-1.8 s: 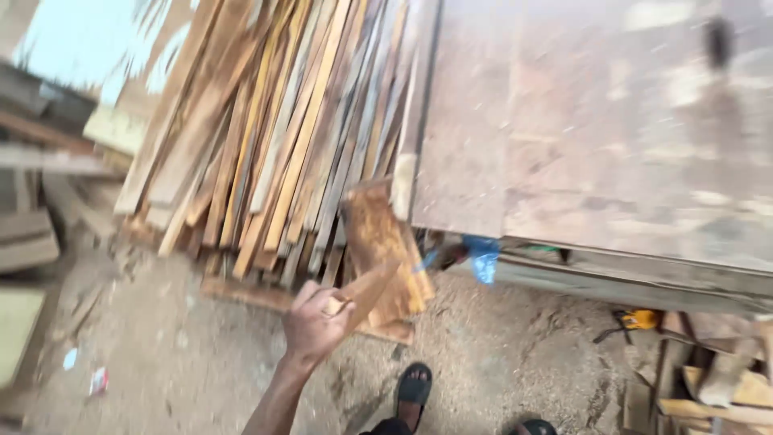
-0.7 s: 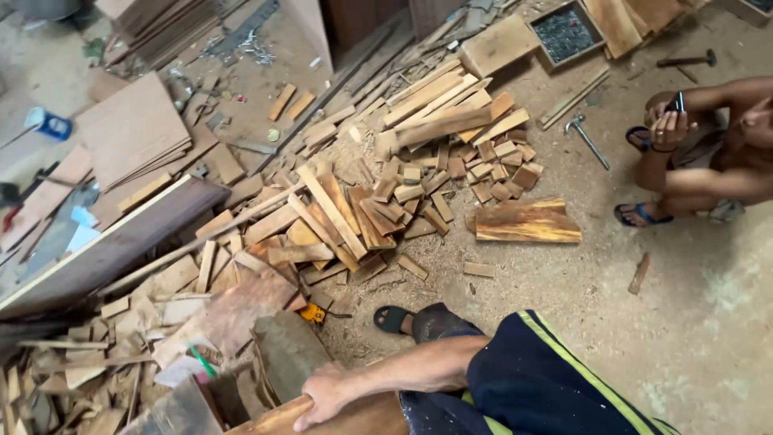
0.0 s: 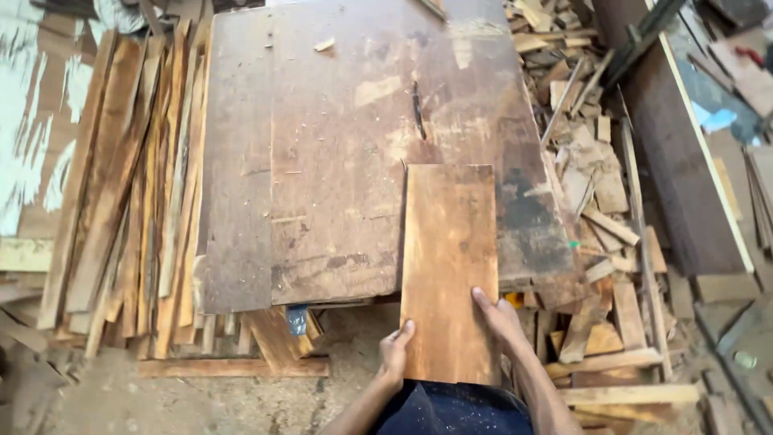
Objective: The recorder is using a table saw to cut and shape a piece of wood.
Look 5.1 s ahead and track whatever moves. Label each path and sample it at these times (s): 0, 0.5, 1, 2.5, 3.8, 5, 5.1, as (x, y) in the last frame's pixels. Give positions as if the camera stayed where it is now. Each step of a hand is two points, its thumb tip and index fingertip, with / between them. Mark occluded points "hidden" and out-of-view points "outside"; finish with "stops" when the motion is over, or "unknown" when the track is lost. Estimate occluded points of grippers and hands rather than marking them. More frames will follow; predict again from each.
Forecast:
wide brown wooden board: (451, 273) (458, 221) (456, 206) (449, 191) (455, 235) (383, 255) (384, 253)
left hand: (411, 323)/(419, 327) (442, 299)/(423, 291) (440, 314)/(415, 261) (442, 295)/(415, 243) (433, 340)/(413, 287) (443, 328)/(378, 288) (456, 350)/(394, 297)
right hand: (475, 289)/(473, 302) (474, 310)/(506, 256) (498, 312)/(490, 255) (491, 291)/(488, 236) (490, 342)/(488, 284) (466, 311)/(469, 283) (463, 296)/(471, 261)

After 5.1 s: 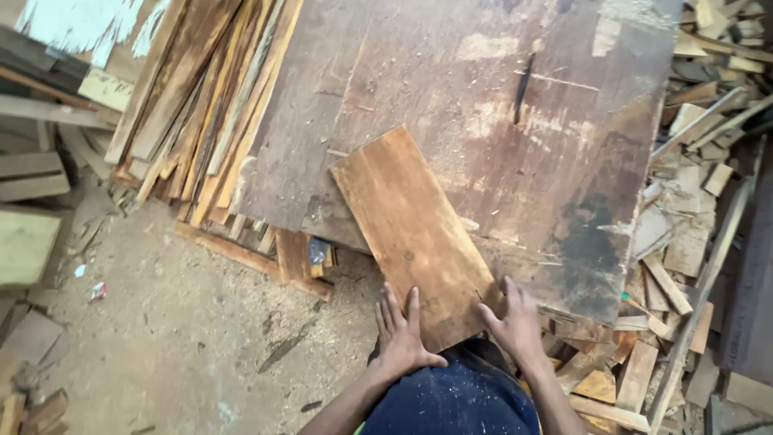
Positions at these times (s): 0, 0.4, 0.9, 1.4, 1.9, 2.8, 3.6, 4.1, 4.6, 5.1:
wide brown wooden board: (417, 236) (435, 244) (434, 229) (440, 202) (445, 193) (438, 186) (433, 176) (433, 173) (432, 163) (430, 132)
triangular wood offcut: hidden hidden hidden hidden hidden hidden hidden hidden (520, 123) (554, 44)
left hand: (447, 361)/(408, 283) (350, 327)/(361, 275) (351, 314)/(363, 242) (350, 280)/(370, 214) (355, 275)/(373, 210) (421, 260)/(422, 206) (454, 225)/(450, 186) (455, 220)/(451, 181) (457, 210)/(453, 172) (448, 175)/(446, 138)
right hand: (478, 312)/(502, 282) (454, 327)/(460, 290) (496, 238)/(525, 182) (512, 213)/(527, 173) (516, 204)/(528, 164) (526, 189)/(532, 153) (533, 177)/(532, 149) (533, 173)/(533, 146) (534, 164)/(535, 135) (588, 95)/(594, 80)

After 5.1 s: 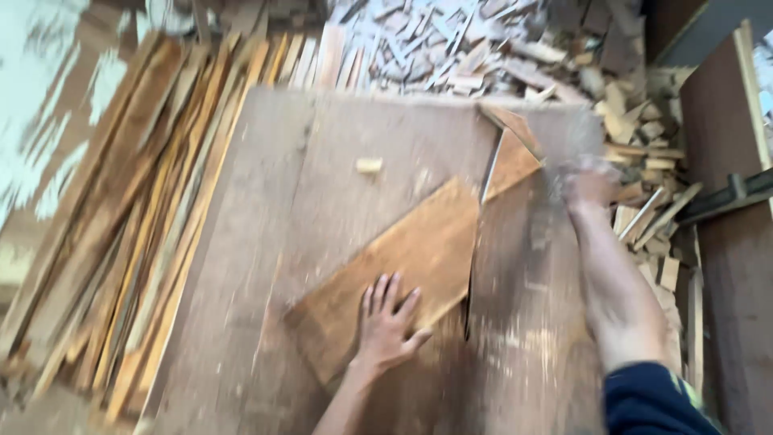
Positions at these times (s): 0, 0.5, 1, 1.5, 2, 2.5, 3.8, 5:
wide brown wooden board: (393, 278) (380, 313) (401, 356) (415, 348) (423, 336) (428, 325) (431, 302) (425, 296)
triangular wood offcut: (511, 163) (505, 115) stops
left hand: (422, 327)/(412, 284) (355, 326)/(330, 310) outside/(338, 383) outside/(352, 370) outside/(362, 365) outside/(366, 357) (354, 404)/(371, 325) (359, 391)/(373, 314)
right hand: (552, 191)/(555, 175) (576, 371)/(582, 356) outside outside/(411, 430) outside/(417, 423) outside/(424, 411) (396, 432)/(435, 396) (406, 413)/(437, 381)

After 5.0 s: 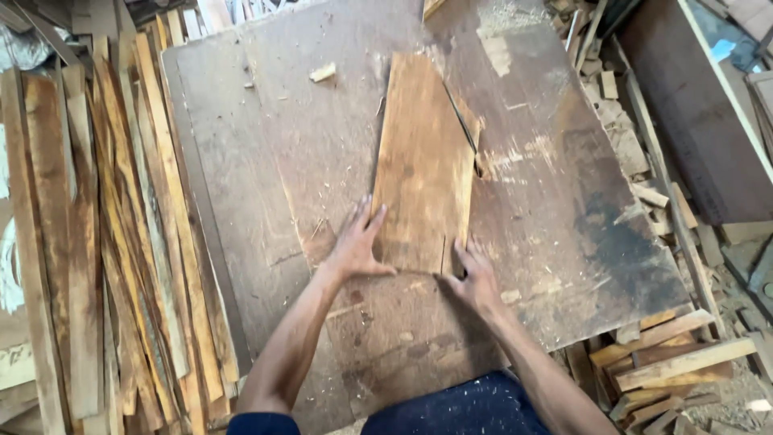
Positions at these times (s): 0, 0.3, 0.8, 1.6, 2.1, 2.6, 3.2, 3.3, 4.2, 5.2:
wide brown wooden board: (423, 167) (427, 188) (435, 190) (439, 186) (447, 186) (448, 175) (446, 174) (447, 171) (444, 162) (521, 260)
left hand: (395, 267)/(383, 198) (398, 301)/(387, 232) (404, 298)/(395, 231) (417, 300)/(404, 233) (432, 305)/(413, 237) (442, 291)/(419, 225) (456, 291)/(424, 228) (455, 287)/(423, 223) (454, 278)/(422, 215) (440, 322)/(433, 242)
right hand: (442, 274)/(458, 237) (447, 311)/(464, 272) (453, 311)/(469, 271) (470, 307)/(479, 266) (483, 305)/(492, 263) (492, 288)/(498, 243) (506, 284)/(506, 242) (507, 281)/(506, 238) (504, 269)/(502, 225) (586, 313)/(629, 300)

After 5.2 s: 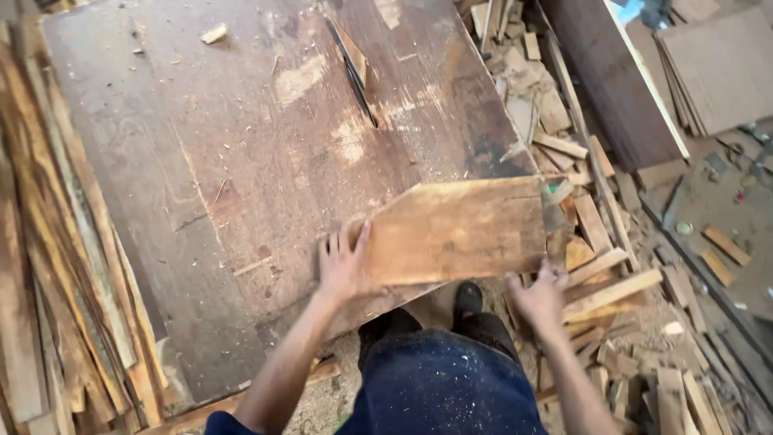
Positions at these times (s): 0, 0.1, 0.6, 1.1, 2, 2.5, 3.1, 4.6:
wide brown wooden board: (453, 230) (467, 237) (465, 234) (469, 175) (460, 154) (421, 23) (446, 145) (430, 114)
left hand: (382, 297)/(367, 222) (405, 313)/(374, 248) (420, 315)/(374, 267) (478, 293)/(422, 255) (489, 264)/(447, 241) (455, 268)/(419, 259) (538, 259)/(471, 227) (500, 218)/(439, 191)
right hand: (514, 271)/(550, 254) (498, 272)/(528, 246) (513, 273)/(519, 201) (502, 194)/(508, 163) (510, 252)/(509, 206) (465, 119)/(469, 82) (474, 210)/(477, 162) (453, 174)/(459, 131)

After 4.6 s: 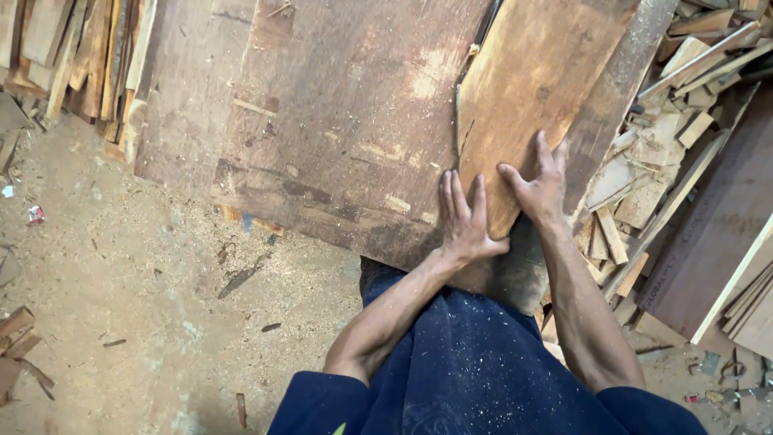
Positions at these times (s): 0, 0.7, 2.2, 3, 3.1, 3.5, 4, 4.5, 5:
wide brown wooden board: (531, 97) (539, 91) (529, 77) (534, 63) (535, 59) (535, 46) (539, 41) (526, 90) (534, 87)
left hand: (505, 242)/(476, 176) (498, 232)/(472, 165) (478, 202)/(455, 164) (466, 201)/(457, 171) (465, 200)/(456, 169) (469, 192)/(455, 160) (466, 192)/(456, 165) (474, 222)/(442, 178) (473, 209)/(445, 164)
right hand: (500, 171)/(541, 136) (497, 165)/(540, 130) (465, 209)/(508, 157) (458, 199)/(509, 148) (458, 197)/(509, 147) (457, 189)/(511, 137) (461, 190)/(513, 136) (482, 184)/(525, 145) (483, 173)/(526, 137)

